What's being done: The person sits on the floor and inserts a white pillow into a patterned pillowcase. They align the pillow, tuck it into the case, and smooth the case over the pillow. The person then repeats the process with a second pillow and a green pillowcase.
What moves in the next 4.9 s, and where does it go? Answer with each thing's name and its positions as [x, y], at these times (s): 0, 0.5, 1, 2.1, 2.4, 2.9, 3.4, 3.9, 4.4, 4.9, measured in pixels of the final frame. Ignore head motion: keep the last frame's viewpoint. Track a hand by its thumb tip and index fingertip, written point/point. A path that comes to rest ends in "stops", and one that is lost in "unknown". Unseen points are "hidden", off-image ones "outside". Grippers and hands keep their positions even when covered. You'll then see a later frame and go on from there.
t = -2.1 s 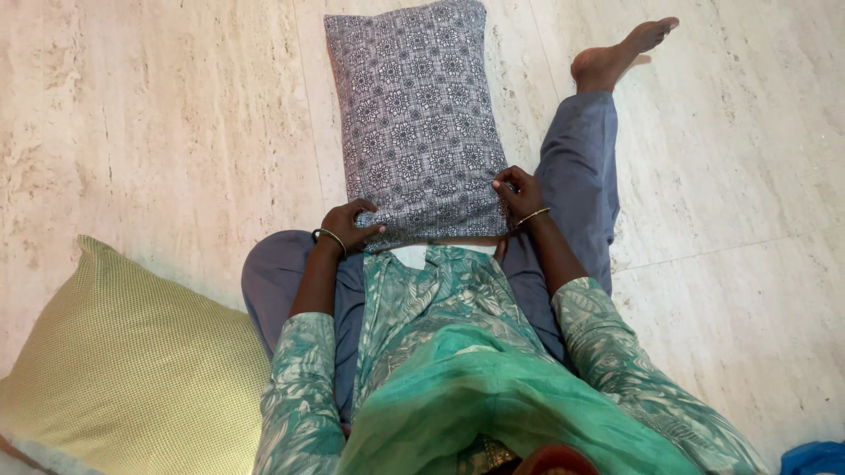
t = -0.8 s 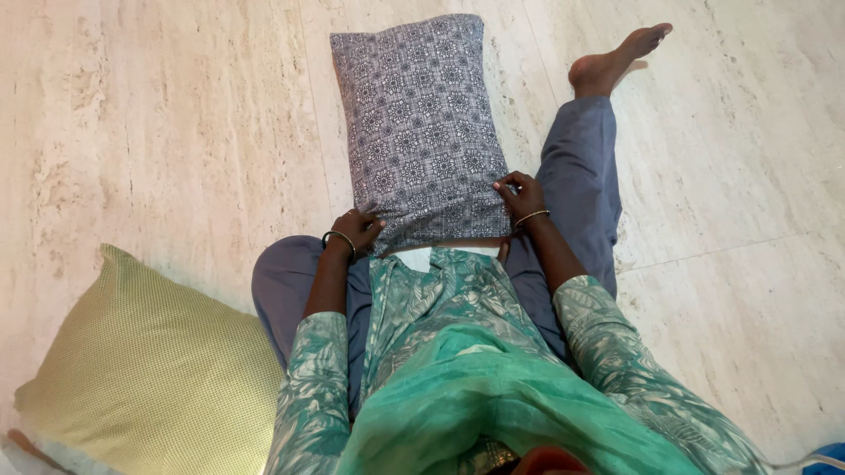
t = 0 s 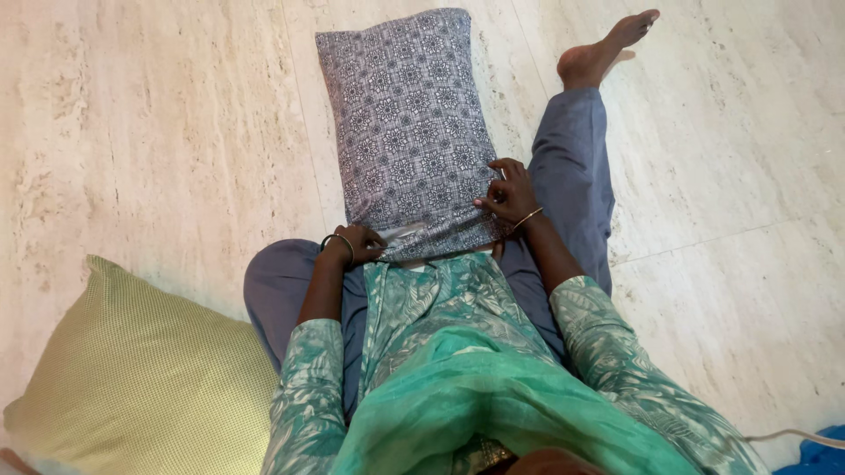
pillow in blue-and-white patterned pillowcase: [408, 135] [413, 127] [408, 132] [415, 131] [420, 126] [419, 121] stops
left hand: [379, 251]/[381, 244] [372, 212]/[371, 210] [382, 215]/[365, 210] [403, 217]/[378, 172] [401, 209]/[379, 165] [396, 206]/[375, 167] stops
right hand: [477, 202]/[495, 196] [474, 207]/[482, 200] [487, 183]/[495, 176] [486, 174]/[485, 153] stops

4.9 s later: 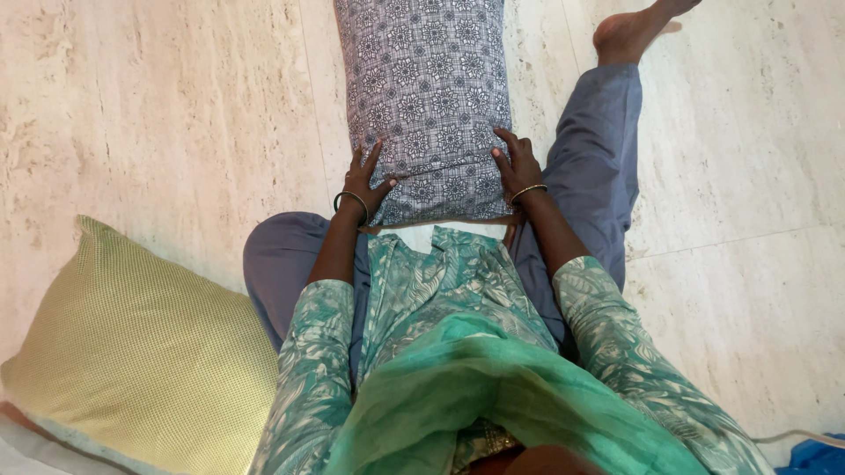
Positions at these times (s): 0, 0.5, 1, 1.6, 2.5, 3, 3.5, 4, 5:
pillow in blue-and-white patterned pillowcase: [426, 92] [425, 94] [415, 113] [415, 111] [392, 97] [391, 105] [389, 97] [392, 100] [440, 123]
left hand: [396, 184]/[378, 140] [392, 183]/[375, 141] [381, 158]/[371, 129] [399, 171]/[388, 137] [425, 138]/[397, 106] [411, 149]/[381, 119] [409, 166]/[385, 136] [429, 213]/[411, 148] [461, 184]/[452, 142]
right hand: [494, 151]/[498, 130] [487, 156]/[494, 136] [401, 229]/[394, 212] [425, 163]/[441, 121] [441, 232]/[436, 220] [440, 169]/[455, 129] [415, 171]/[423, 131] [466, 162]/[496, 122] [432, 254]/[439, 251]

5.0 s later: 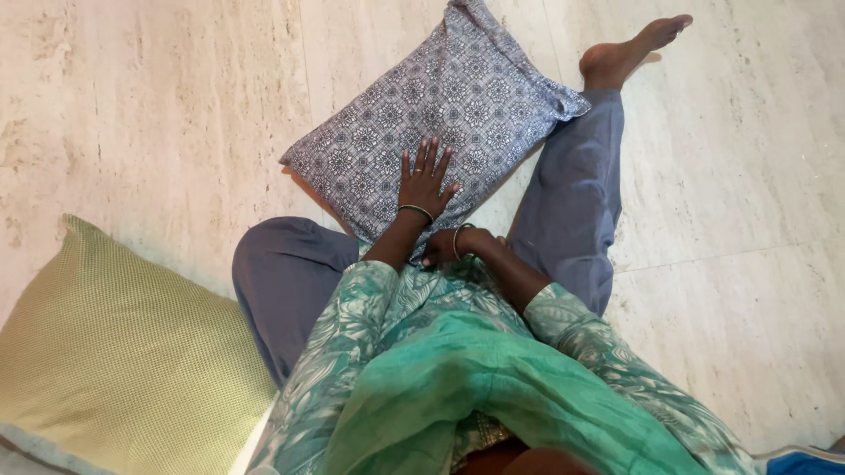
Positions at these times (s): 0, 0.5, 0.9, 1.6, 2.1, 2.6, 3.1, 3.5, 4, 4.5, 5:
pillow in blue-and-white patterned pillowcase: [436, 128] [432, 119] [430, 121] [434, 125] [436, 120] [436, 122] [434, 121] [437, 118] [416, 93] [380, 119] [410, 102]
left hand: [455, 189]/[447, 147] [454, 210]/[449, 169] [419, 157]/[400, 120] [418, 171]/[397, 140] [425, 181]/[394, 144] [442, 225]/[418, 168] [441, 238]/[422, 172] [412, 214]/[416, 169] [339, 186]/[324, 154] [362, 168]/[326, 145] [408, 162]/[386, 104]
right hand: [424, 259]/[431, 255] [442, 142]/[464, 107] [448, 149]/[471, 118] [436, 99]/[458, 72] [502, 99]/[536, 90] [393, 166]/[402, 127] [490, 117]/[513, 96] [438, 128]/[456, 98] [447, 131]/[469, 96] [380, 176]/[394, 151] [475, 150]/[488, 123]

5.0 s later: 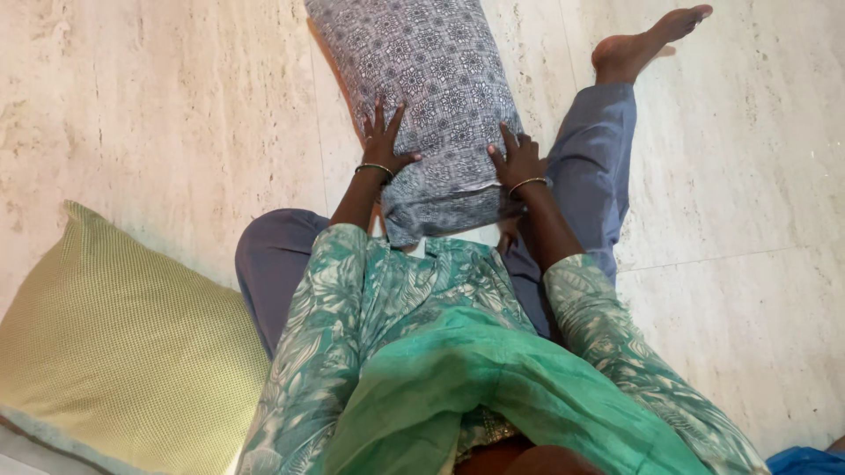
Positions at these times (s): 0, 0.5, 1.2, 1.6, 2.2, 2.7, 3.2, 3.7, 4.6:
pillow in blue-and-white patterned pillowcase: [425, 100] [444, 93] [437, 101] [435, 113] [434, 102] [441, 99] [444, 97] [447, 101] [426, 115]
left hand: [421, 160]/[400, 101] [384, 190]/[376, 167] [377, 171]/[362, 188] [388, 184]/[360, 200] [379, 181]/[365, 193] [386, 180]/[363, 191] [393, 180]/[371, 193] [392, 180]/[375, 196] [389, 161]/[378, 132]
right hand: [488, 149]/[502, 123] [507, 183]/[514, 163] [515, 179]/[517, 171] [513, 187]/[503, 186] [509, 183]/[504, 180] [503, 166]/[506, 167] [499, 164]/[511, 171] [505, 175]/[517, 180] [446, 203]/[453, 205]

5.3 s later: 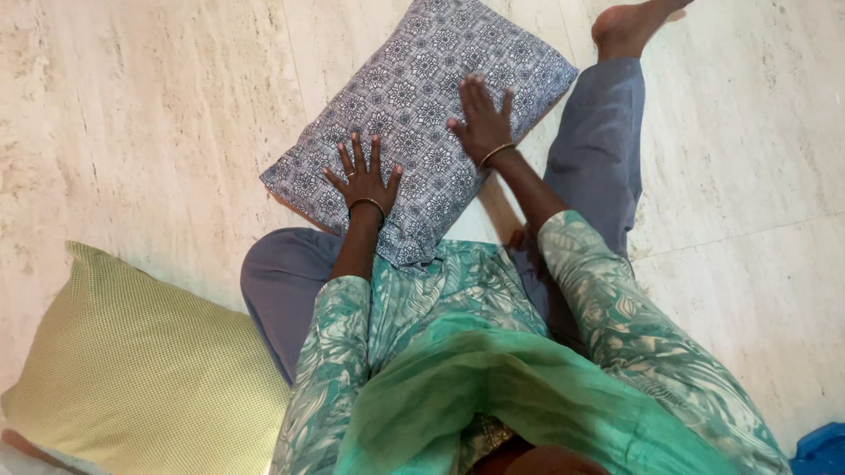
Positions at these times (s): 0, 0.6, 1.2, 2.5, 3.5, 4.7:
pillow in blue-and-white patterned pillowcase: [417, 125] [415, 125] [446, 122] [453, 128] [456, 120] [449, 121]
left hand: [400, 169]/[376, 139] [402, 162]/[373, 136] [385, 199]/[380, 191] [407, 200]/[400, 189] [415, 196]/[412, 193] [418, 193]/[414, 193]
right hand: [450, 127]/[463, 89] [445, 191]/[468, 150] [562, 151]/[565, 134] [531, 173]/[535, 168] [534, 183]/[533, 175] [511, 183]/[514, 177]

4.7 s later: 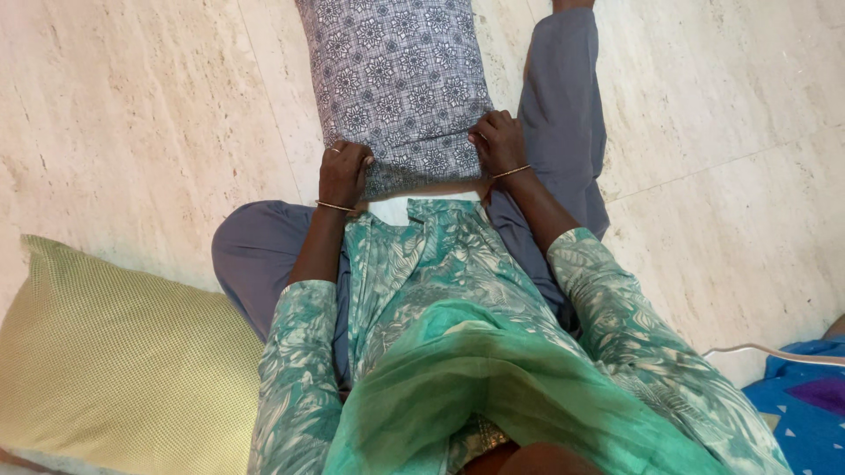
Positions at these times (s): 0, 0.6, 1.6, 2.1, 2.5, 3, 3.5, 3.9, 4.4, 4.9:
pillow in blue-and-white patterned pillowcase: [397, 73] [402, 75] [401, 72] [391, 72] [359, 95] [363, 88] [387, 54] [405, 46] [391, 45] [383, 58]
left hand: [371, 157]/[366, 157] [372, 169]/[362, 163] [355, 155]/[341, 165] [328, 162]/[314, 169] [309, 134]/[279, 113] [308, 134]/[275, 112] [345, 147]/[331, 130] [353, 159]/[347, 147] [346, 159]/[338, 161] [332, 150]/[316, 140]
right hand: [471, 138]/[473, 133] [465, 134]/[467, 129] [494, 110]/[504, 114] [469, 145]/[476, 145] [349, 228]/[353, 216] [417, 87]/[439, 47] [453, 87]/[459, 60] [636, 99]/[663, 110] [480, 116]/[483, 99] [461, 122]/[484, 86]

